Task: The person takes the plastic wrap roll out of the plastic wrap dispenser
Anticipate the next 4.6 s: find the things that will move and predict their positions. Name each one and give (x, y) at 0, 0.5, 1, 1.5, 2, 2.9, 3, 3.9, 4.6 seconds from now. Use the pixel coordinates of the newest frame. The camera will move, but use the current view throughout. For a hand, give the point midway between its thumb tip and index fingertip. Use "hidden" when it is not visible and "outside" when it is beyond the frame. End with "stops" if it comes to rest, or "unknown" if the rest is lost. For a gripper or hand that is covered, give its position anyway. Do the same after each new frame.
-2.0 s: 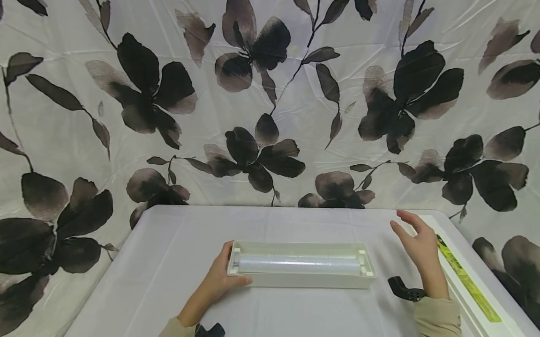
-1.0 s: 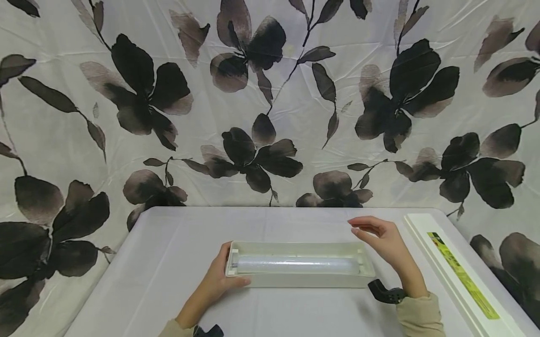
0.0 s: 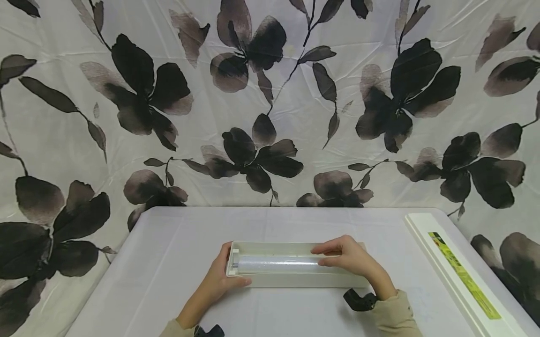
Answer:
clear plastic wrap roll: (299, 264) (298, 264) (299, 264) (298, 264) (299, 263) (299, 259) (299, 258) (302, 251) (315, 237)
right hand: (308, 256) (307, 262) (308, 264) (307, 262) (309, 259) (310, 255) (310, 255) (316, 249) (329, 242)

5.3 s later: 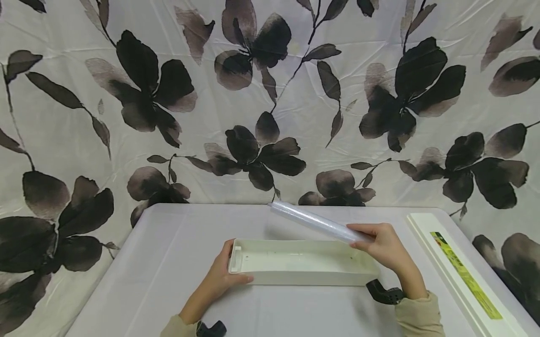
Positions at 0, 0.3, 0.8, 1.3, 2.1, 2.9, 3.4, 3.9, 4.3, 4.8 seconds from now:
clear plastic wrap roll: (327, 227) (333, 223) (346, 217) (358, 215) (381, 215) (401, 224) (412, 241) (418, 264) (419, 270) (416, 273)
right hand: (341, 235) (345, 232) (355, 228) (363, 227) (382, 225) (396, 236) (409, 254) (416, 276) (419, 283) (415, 285)

